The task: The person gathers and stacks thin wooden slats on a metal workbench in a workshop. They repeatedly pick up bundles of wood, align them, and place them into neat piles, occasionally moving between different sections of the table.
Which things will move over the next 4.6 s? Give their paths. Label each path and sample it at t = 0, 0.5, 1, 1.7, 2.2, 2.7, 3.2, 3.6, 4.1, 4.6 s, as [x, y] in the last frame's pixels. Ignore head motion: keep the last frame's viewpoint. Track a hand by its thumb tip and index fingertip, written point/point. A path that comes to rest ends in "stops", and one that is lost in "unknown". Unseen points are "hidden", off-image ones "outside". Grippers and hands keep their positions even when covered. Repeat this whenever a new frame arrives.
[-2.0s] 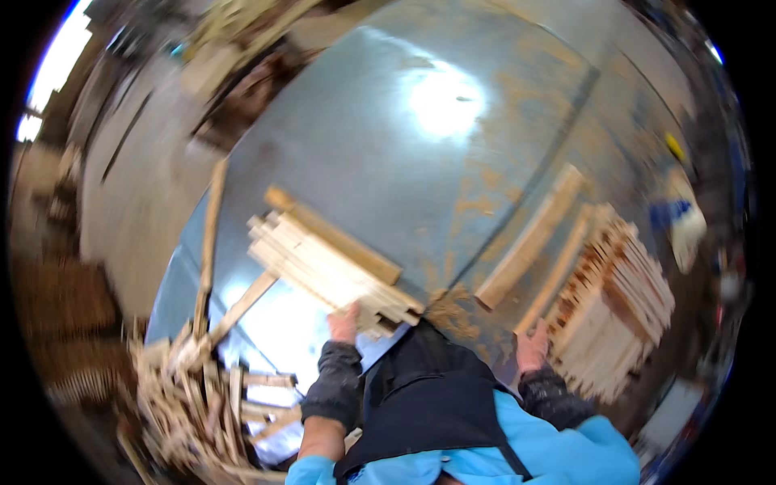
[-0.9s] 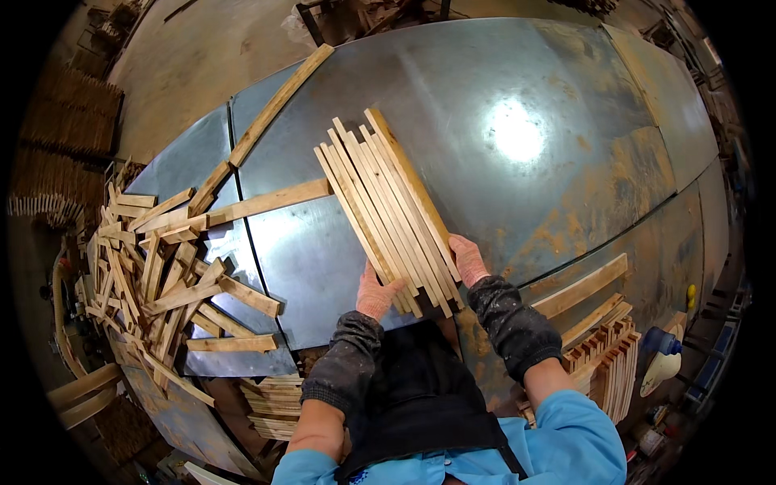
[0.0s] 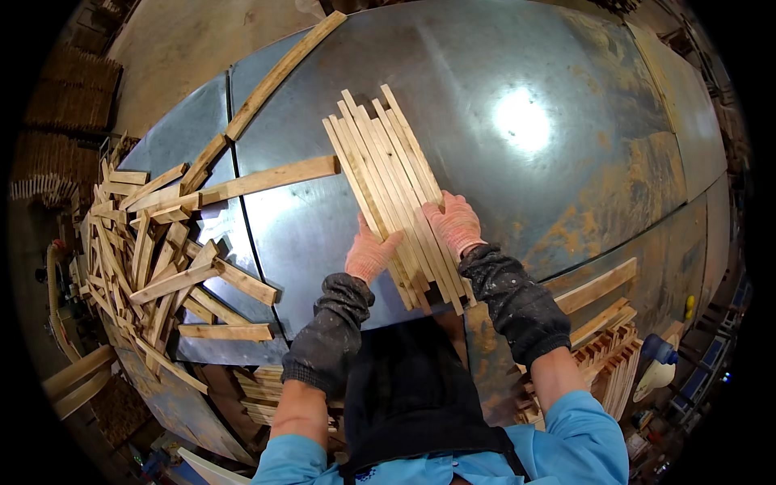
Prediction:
bundle of thin wooden slats: [395, 198] [384, 258] [295, 328] outside outside outside outside outside outside outside
left hand: [396, 235]/[360, 212] [372, 282]/[357, 242] [302, 338]/[281, 290] outside/[260, 478] outside outside outside outside outside outside
right hand: [429, 206]/[445, 196] [415, 263]/[437, 252] [349, 304]/[374, 273] [286, 467]/[275, 444] outside outside outside outside stops

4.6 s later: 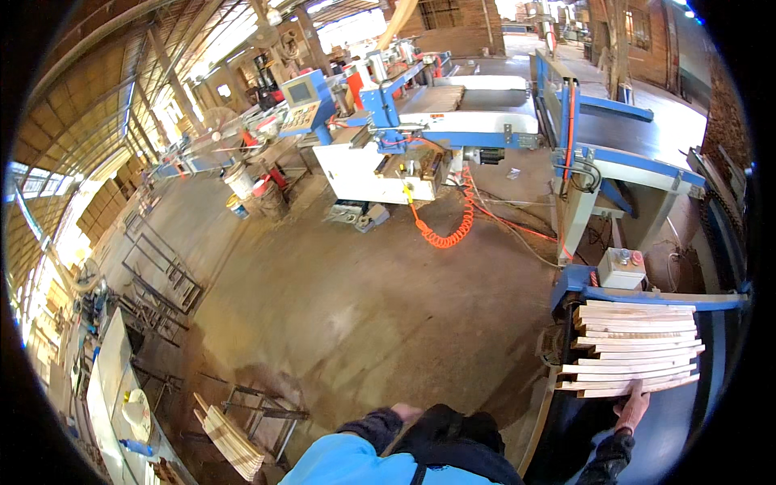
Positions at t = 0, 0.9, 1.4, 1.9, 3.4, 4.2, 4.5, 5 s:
left hand: [415, 415]/[414, 414] [394, 414]/[395, 412] [399, 382]/[396, 383] [388, 390]/[389, 389] [414, 383]/[409, 387] [424, 364]/[417, 369] [414, 367]/[405, 370] [412, 370]/[412, 370]

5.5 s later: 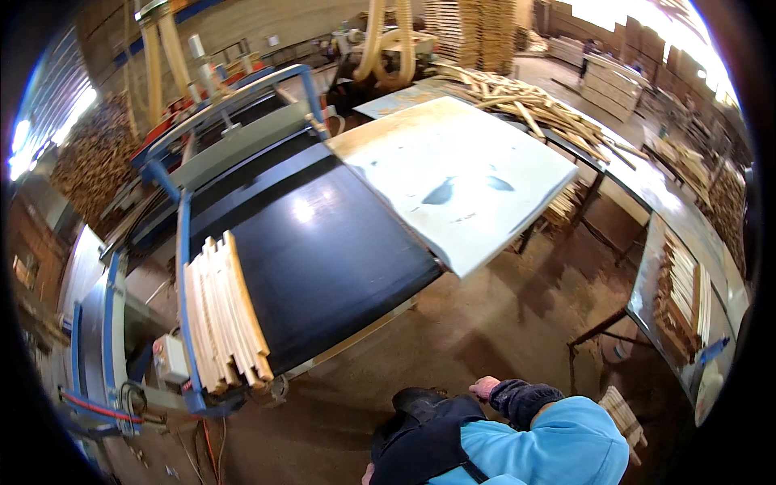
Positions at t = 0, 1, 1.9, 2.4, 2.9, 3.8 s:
left hand: [378, 454]/[377, 458] [382, 411]/[381, 418] [387, 459]/[389, 459] outside outside outside
right hand: [471, 389]/[475, 395] [496, 396]/[496, 399] [487, 387]/[489, 381] [432, 385]/[432, 376] [388, 421]/[379, 417] outside

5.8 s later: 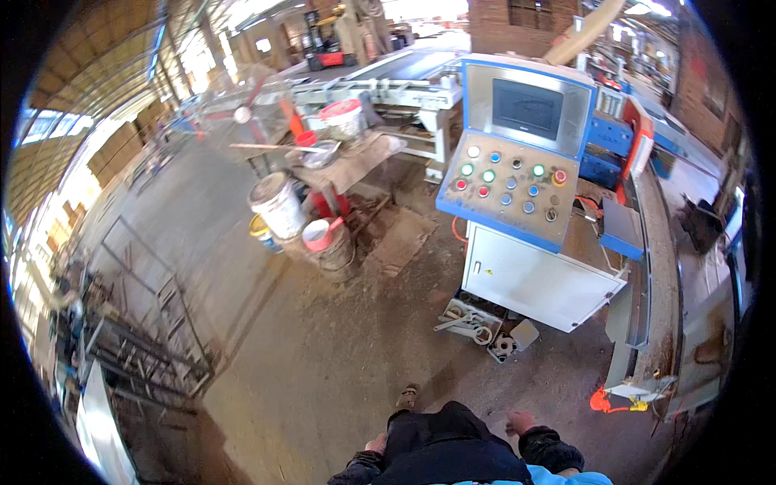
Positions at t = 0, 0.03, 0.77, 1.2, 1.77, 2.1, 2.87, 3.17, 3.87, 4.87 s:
left hand: [388, 438]/[387, 437] [389, 433]/[386, 432] [377, 378]/[377, 376] [374, 380]/[372, 378] [363, 380]/[367, 378] [350, 368]/[351, 369] [325, 302]/[326, 308] [343, 274]/[342, 280] [370, 196]/[371, 199] [418, 183]/[415, 187]
right hand: [506, 414]/[506, 418] [507, 418]/[507, 422] [468, 462]/[473, 461] [450, 460]/[456, 461] [465, 444]/[463, 448] [461, 412]/[467, 410] [412, 266]/[414, 273] [421, 250]/[426, 253] [456, 216]/[458, 214] [412, 133]/[416, 133]

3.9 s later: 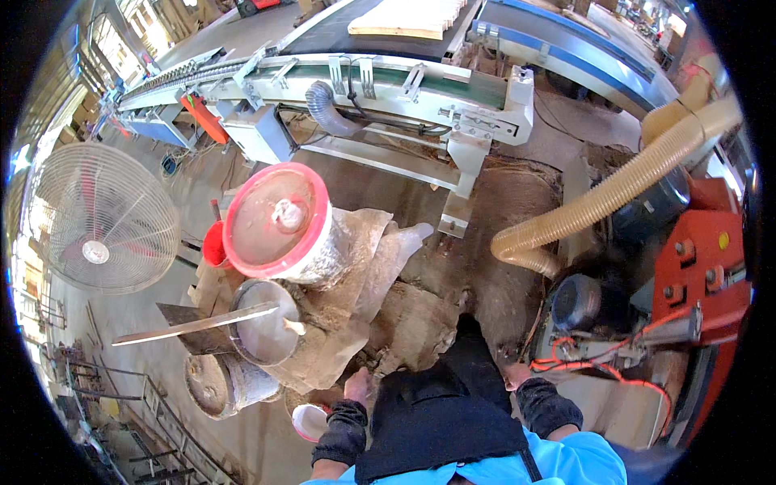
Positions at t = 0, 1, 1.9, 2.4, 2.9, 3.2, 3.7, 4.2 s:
left hand: [366, 370]/[369, 376] [439, 314]/[432, 314] [438, 279]/[447, 268] [410, 264]/[418, 257] [407, 239]/[411, 231] [412, 219]/[418, 213] [408, 219]/[414, 214] [396, 213]/[403, 210]
right hand: [505, 382]/[508, 377] [416, 198]/[424, 199] [217, 182]/[226, 186] [158, 180]/[163, 181] [126, 195]/[122, 201] [125, 207]/[122, 216] [122, 211]/[120, 221] [153, 208]/[153, 214]

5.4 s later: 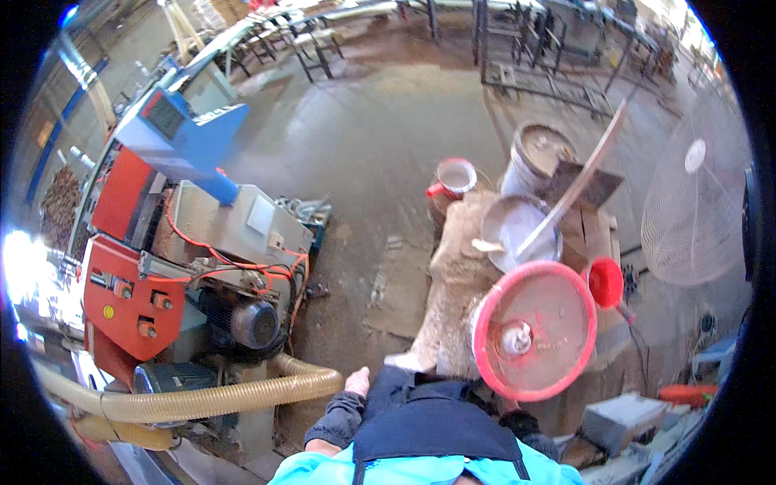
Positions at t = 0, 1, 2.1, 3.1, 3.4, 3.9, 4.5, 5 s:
left hand: [366, 374]/[366, 380] [290, 301]/[290, 308] [319, 191]/[320, 192] [371, 97]/[366, 105] [384, 110]/[376, 118] [384, 119]/[378, 125] [386, 126]/[382, 129] [385, 128]/[382, 129]
right hand: [497, 391]/[496, 388] [394, 393]/[403, 395] [424, 181]/[428, 185] [402, 159]/[400, 170] [396, 172]/[392, 182] [397, 174]/[393, 186] [403, 187]/[397, 198] [402, 188]/[397, 197]

